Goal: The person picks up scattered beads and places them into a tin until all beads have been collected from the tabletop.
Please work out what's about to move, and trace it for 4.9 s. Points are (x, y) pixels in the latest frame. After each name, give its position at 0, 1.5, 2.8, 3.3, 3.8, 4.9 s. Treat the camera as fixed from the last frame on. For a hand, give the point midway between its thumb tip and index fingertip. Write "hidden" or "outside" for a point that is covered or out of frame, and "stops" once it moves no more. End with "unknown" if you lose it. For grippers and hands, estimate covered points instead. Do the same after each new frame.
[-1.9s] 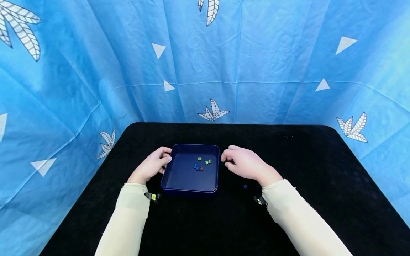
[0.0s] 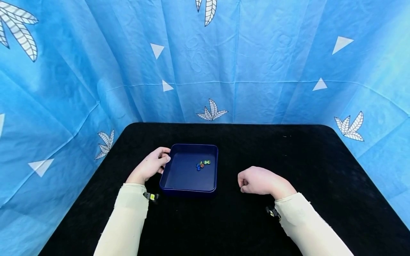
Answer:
blue glass bead: (242, 189) (206, 156) (200, 180) stops
right hand: (241, 190) (204, 156) (213, 152) (240, 163) (255, 172) (248, 169)

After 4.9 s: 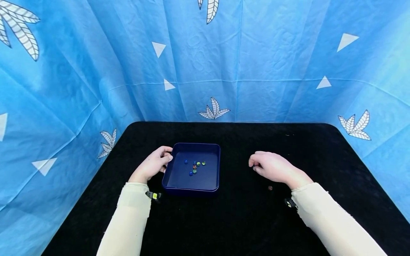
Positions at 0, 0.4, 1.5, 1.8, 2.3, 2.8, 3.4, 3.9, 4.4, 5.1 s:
dark blue glass bead: (252, 168) (243, 168) (212, 159) (204, 159) (195, 153) hidden hidden hidden hidden hidden
right hand: (251, 168) (242, 168) (210, 161) (202, 159) (191, 154) (195, 151) (216, 153) (231, 157) (248, 167) (260, 181)

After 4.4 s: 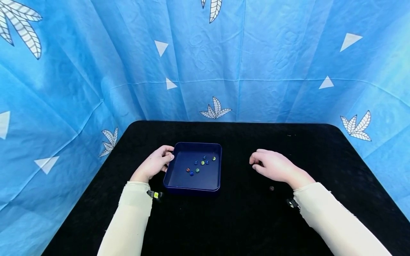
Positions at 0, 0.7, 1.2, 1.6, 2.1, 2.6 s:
brown glass bead: (272, 188) (272, 188) (270, 186) (265, 181) (256, 176) (240, 169)
right hand: (250, 166) (262, 181) (266, 188) (265, 184) (255, 178) (239, 170)

